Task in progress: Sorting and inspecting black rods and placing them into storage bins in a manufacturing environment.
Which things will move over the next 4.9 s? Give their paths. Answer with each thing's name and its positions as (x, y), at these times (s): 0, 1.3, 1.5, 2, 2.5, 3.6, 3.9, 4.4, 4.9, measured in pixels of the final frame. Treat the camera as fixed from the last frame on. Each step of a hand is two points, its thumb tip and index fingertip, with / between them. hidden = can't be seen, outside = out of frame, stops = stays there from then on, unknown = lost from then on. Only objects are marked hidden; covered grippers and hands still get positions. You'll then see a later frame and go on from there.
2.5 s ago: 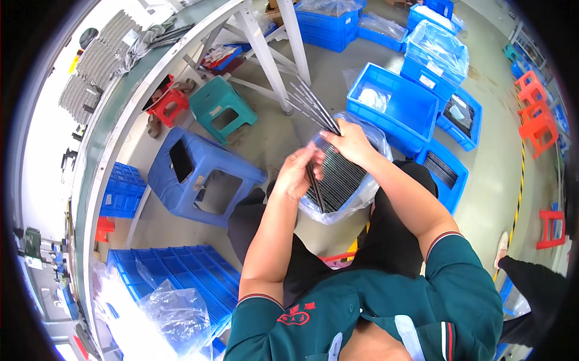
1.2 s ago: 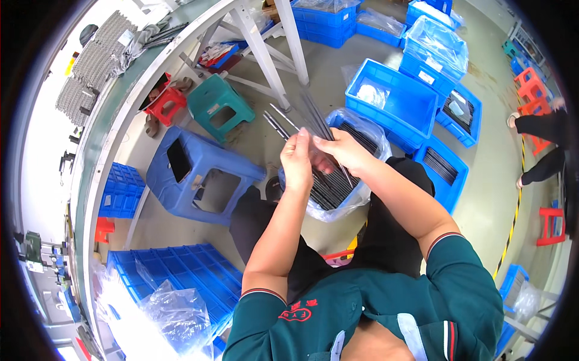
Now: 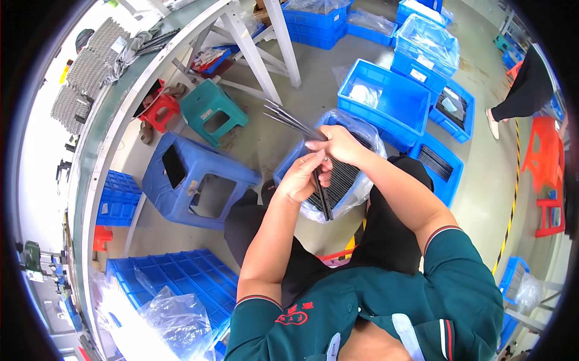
bunch of black rods: (313, 153) (306, 149) (320, 149) (324, 179) (315, 157) (296, 160) (309, 155) (312, 164) (322, 176)
small metal ring gauge: hidden hidden hidden (334, 168) (321, 154) hidden hidden hidden (331, 163)
left hand: (319, 150)/(325, 164) (290, 133)/(299, 144) (302, 136)/(311, 150) (332, 160)/(334, 176) (315, 146)/(323, 159) (263, 131)/(277, 136) (301, 133)/(311, 143) (299, 133)/(311, 147) (327, 154)/(331, 171)
right hand: (309, 144)/(319, 146) (314, 135)/(321, 137) (318, 123)/(322, 126) (356, 83)/(363, 93) (307, 139)/(313, 144) (321, 156)/(325, 157) (315, 145)/(319, 151) (323, 119)/(324, 128) (367, 78)/(368, 90)

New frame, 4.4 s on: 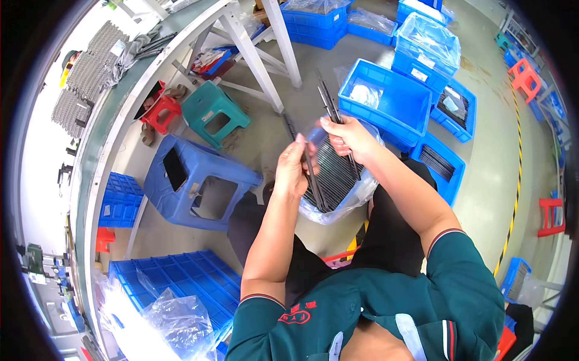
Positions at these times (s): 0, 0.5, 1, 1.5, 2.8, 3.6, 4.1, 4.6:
bunch of black rods: (312, 167) (322, 178) (321, 170) (284, 162) (325, 181) (295, 164) (276, 160) (296, 159)
small metal ring gauge: hidden (331, 166) (322, 154) hidden (336, 170) hidden hidden hidden
left hand: (299, 136)/(311, 150) (327, 157)/(331, 173) (314, 148)/(324, 162) (264, 135)/(278, 138) (332, 160)/(334, 176) (282, 137)/(294, 146) (251, 138)/(268, 139) (281, 135)/(294, 141)
right hand: (322, 121)/(324, 130) (367, 78)/(368, 91) (309, 137)/(319, 146) (320, 155)/(324, 154) (361, 79)/(362, 90) (316, 132)/(317, 139) (319, 164)/(314, 163) (313, 154)/(306, 152)

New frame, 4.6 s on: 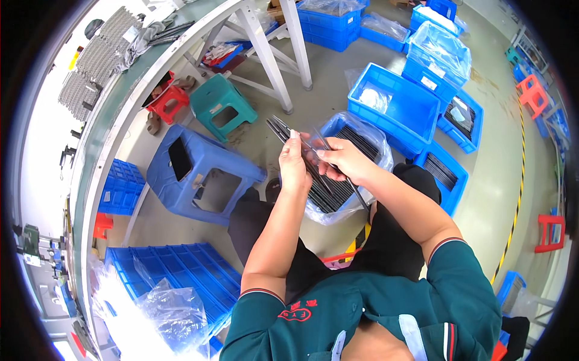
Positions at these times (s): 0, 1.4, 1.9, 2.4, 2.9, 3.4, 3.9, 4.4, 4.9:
bunch of black rods: (304, 157) (321, 165) (306, 160) (302, 159) (305, 156) (298, 156) (297, 151) (306, 157) (328, 177)
left hand: (291, 132)/(303, 138) (316, 142)/(327, 155) (293, 134)/(306, 143) (290, 134)/(302, 140) (299, 131)/(311, 141) (282, 131)/(295, 133) (283, 130)/(295, 134) (301, 135)/(310, 144) (333, 155)/(337, 169)
right hand: (321, 153)/(315, 150) (322, 127)/(330, 136) (325, 135)/(318, 136) (321, 156)/(311, 137) (312, 145)/(307, 130) (314, 154)/(311, 161) (314, 153)/(311, 159) (319, 127)/(320, 140) (363, 84)/(364, 96)

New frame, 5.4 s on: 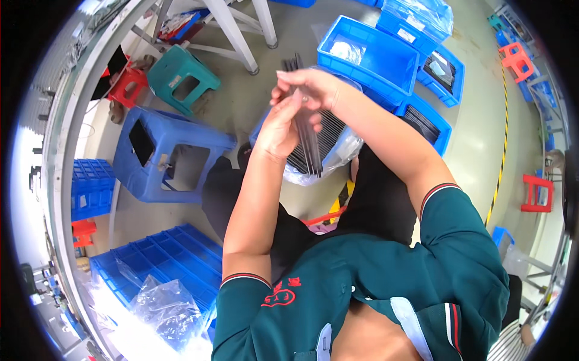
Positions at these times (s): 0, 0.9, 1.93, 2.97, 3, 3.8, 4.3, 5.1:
bunch of black rods: (303, 117) (330, 93) (335, 95) hidden hidden hidden hidden hidden
bunch of black rods: hidden hidden hidden hidden hidden (417, 130) (414, 135) (405, 160)
small metal ring gauge: hidden (221, 117) (222, 123) (239, 103) (242, 102) (263, 107) (269, 105) (267, 102)
left hand: (293, 91)/(307, 102) (206, 111)/(230, 125) (203, 115)/(233, 129) (225, 96)/(246, 111) (229, 95)/(250, 109) (257, 101)/(266, 110) (263, 99)/(272, 107) (260, 97)/(271, 107)
right hand: (279, 71)/(282, 88) (315, 88)/(326, 88) (328, 108)/(334, 94) (338, 95)/(345, 93) (346, 85)/(350, 83) (425, 138)/(426, 133) (420, 142)/(421, 140) (413, 166)/(413, 166)

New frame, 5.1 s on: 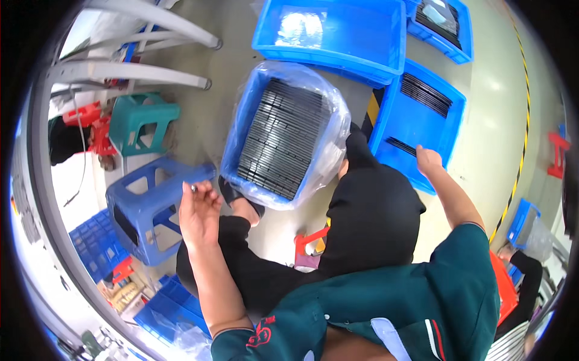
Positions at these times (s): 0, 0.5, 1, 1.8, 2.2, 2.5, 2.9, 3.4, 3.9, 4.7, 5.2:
bunch of black rods: (409, 149) (417, 133) (427, 112) (207, 193) (203, 196) (200, 204) (193, 182) (222, 141) (191, 181) (209, 200) (206, 219)
small metal ring gauge: (193, 188) (176, 205) (155, 216) (152, 205) (155, 210) hidden hidden hidden hidden hidden hidden
left hand: (183, 186)/(200, 190) (165, 204)/(183, 207) (144, 216)/(161, 215) (146, 208)/(160, 202) (145, 211)/(159, 206) (146, 211)/(163, 209) (156, 213)/(174, 212) (226, 212)/(247, 219) (213, 238)/(235, 242) (149, 208)/(161, 203) (143, 219)/(158, 217)
right hand: (420, 155)/(420, 153) (427, 158)/(429, 155) (428, 126)/(433, 131) (217, 216)/(230, 213) (213, 218)/(225, 216) (200, 227)/(215, 227) (196, 201)/(205, 198) (195, 118)/(215, 129) (184, 190)/(208, 189) (216, 216)/(223, 207) (206, 231)/(225, 233)

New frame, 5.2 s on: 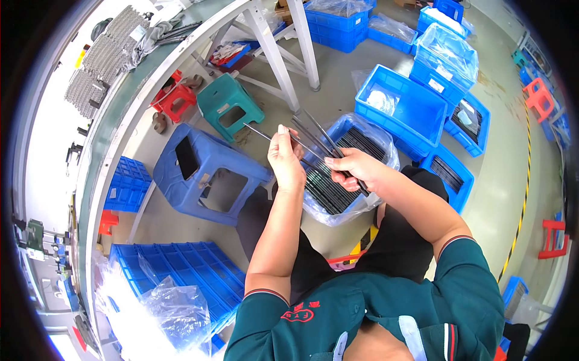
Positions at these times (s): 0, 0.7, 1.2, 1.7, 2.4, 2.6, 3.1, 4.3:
bunch of black rods: (327, 155) (352, 117) (393, 98) (338, 141) (337, 131) (334, 131) (324, 151) (359, 143)
small metal ring gauge: hidden hidden (349, 170) (346, 165) (334, 151) hidden hidden (354, 166)
left hand: (281, 128)/(294, 134) (316, 135)/(324, 147) (347, 160)/(351, 177) (344, 156)/(349, 173) (327, 145)/(335, 159) (299, 134)/(309, 144) (273, 132)/(287, 135) (350, 158)/(351, 174)
right hand: (327, 160)/(339, 168) (339, 122)/(338, 127) (379, 84)/(384, 95) (331, 143)/(342, 148) (331, 137)/(338, 140) (337, 136)/(345, 143) (334, 156)/(343, 159) (366, 92)/(368, 105)

